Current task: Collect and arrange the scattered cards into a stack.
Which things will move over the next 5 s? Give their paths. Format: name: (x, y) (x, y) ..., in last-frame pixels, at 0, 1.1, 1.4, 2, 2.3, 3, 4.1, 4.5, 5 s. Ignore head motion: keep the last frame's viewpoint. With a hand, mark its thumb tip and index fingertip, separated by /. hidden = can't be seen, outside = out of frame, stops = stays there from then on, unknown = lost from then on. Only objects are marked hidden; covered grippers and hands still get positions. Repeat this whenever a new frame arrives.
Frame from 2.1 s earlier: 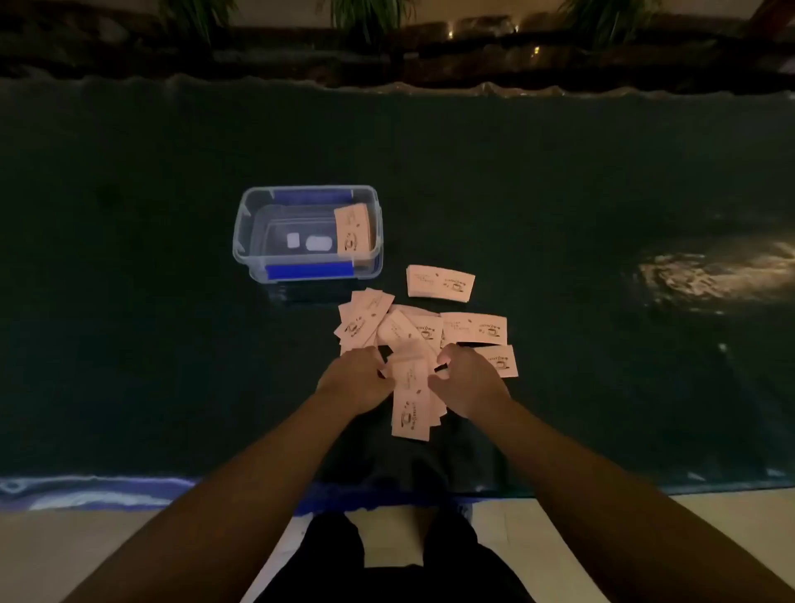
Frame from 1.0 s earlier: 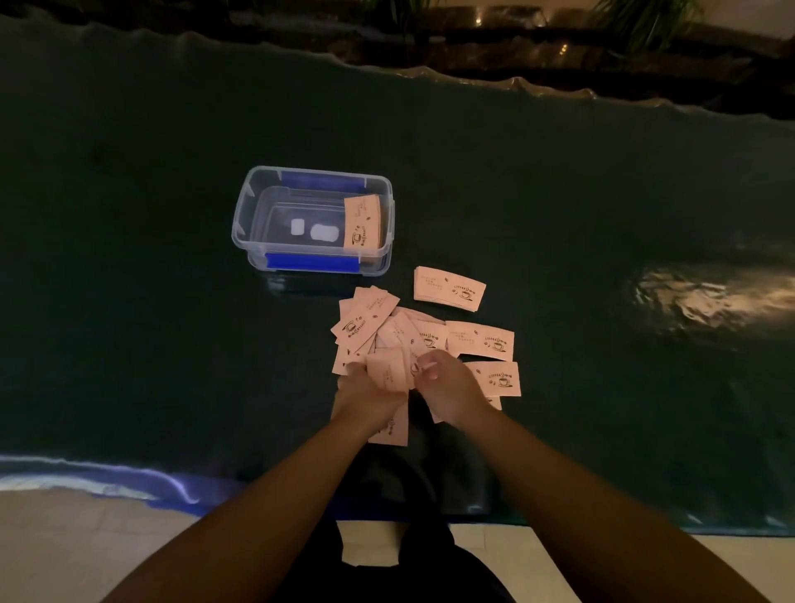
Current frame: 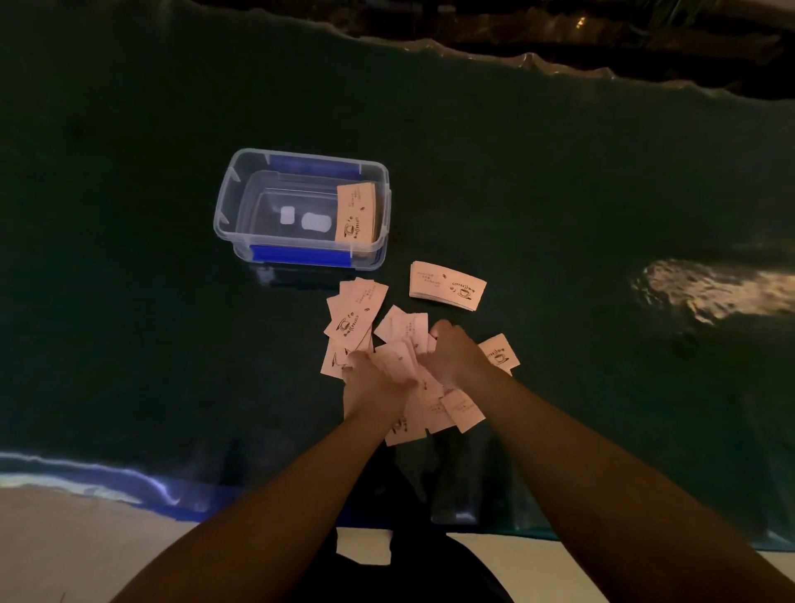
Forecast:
bunch of pink cards: (402, 390) (405, 387) (408, 384) (410, 378) (411, 376) (422, 375) (409, 372) (403, 372) (379, 359)
few loose pink cards: (478, 383) (476, 408) (475, 410) (467, 433) (469, 449) (447, 404) hidden hidden hidden
left hand: (411, 377)/(368, 356) (413, 377)/(376, 348) (412, 390)/(378, 357) (410, 374)/(391, 349) (407, 383)/(392, 355) (396, 367)/(399, 361) (365, 328)/(328, 305) (351, 328)/(337, 311) (354, 337)/(351, 328)
right hand: (421, 359)/(430, 335) (489, 397)/(468, 343) (500, 413)/(471, 361) (480, 435)/(469, 383) (483, 459)/(480, 405) (449, 375)/(441, 377) (388, 373)/(435, 365) (380, 375)/(428, 361) (364, 357)/(382, 343)

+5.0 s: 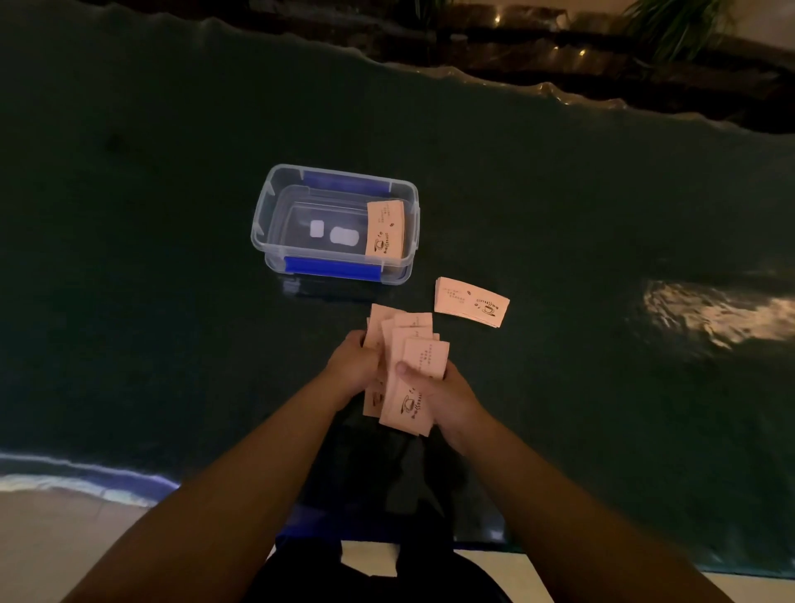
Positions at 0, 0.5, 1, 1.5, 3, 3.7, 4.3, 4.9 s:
bunch of pink cards: (406, 372) (393, 369) (400, 355) (415, 353) (470, 292) (472, 293) (477, 302) (471, 323)
left hand: (382, 350)/(377, 340) (397, 339)/(384, 348) (398, 366)/(408, 333) (405, 386)/(403, 314) (466, 281)/(442, 281) (468, 279)/(440, 281) (462, 308)/(450, 282) (444, 352)/(446, 292)
right hand: (394, 370)/(410, 356) (400, 345)/(398, 353) (399, 382)/(415, 325) (436, 388)/(430, 328) (481, 285)/(502, 277) (480, 282)/(492, 295) (498, 312)/(507, 295) (487, 362)/(507, 307)

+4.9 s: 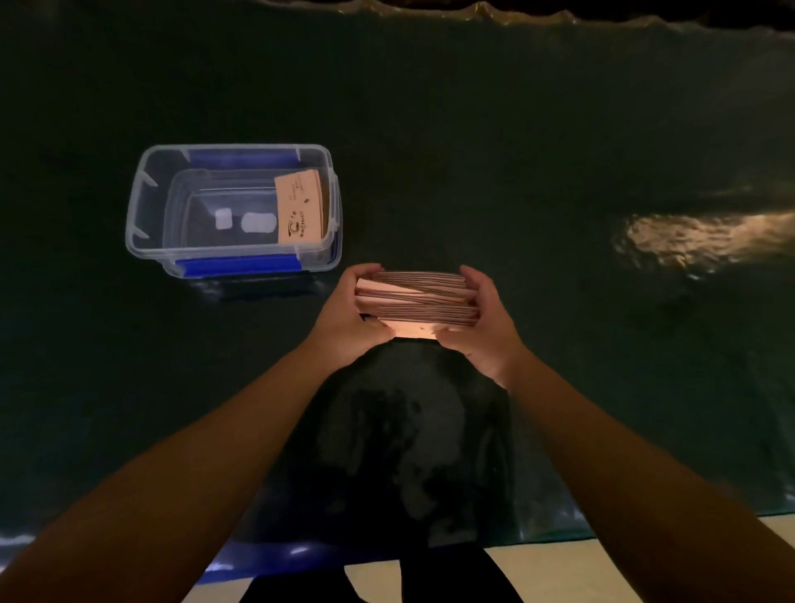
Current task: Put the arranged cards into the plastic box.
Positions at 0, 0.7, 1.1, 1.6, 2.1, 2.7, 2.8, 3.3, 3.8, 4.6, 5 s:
bunch of pink cards: (416, 303) (415, 306) (415, 307) (418, 313) (409, 295) (392, 303) (393, 303) (388, 304) (384, 307) (306, 288) (217, 199)
left hand: (390, 341)/(382, 272) (397, 352)/(370, 262) (393, 343)/(391, 293) (415, 361)/(402, 284) (410, 334)/(393, 263) (419, 354)/(389, 271) (425, 352)/(390, 274) (422, 351)/(386, 270) (421, 357)/(385, 276) (324, 293)/(327, 263) (219, 189)/(238, 188)
right hand: (438, 345)/(455, 278) (431, 358)/(460, 273) (430, 350)/(439, 259) (439, 331)/(417, 277) (382, 341)/(401, 274) (391, 302)/(412, 259) (392, 277)/(404, 257) (395, 273)/(389, 261) (386, 291)/(396, 260) (326, 270)/(324, 241) (244, 177)/(226, 177)

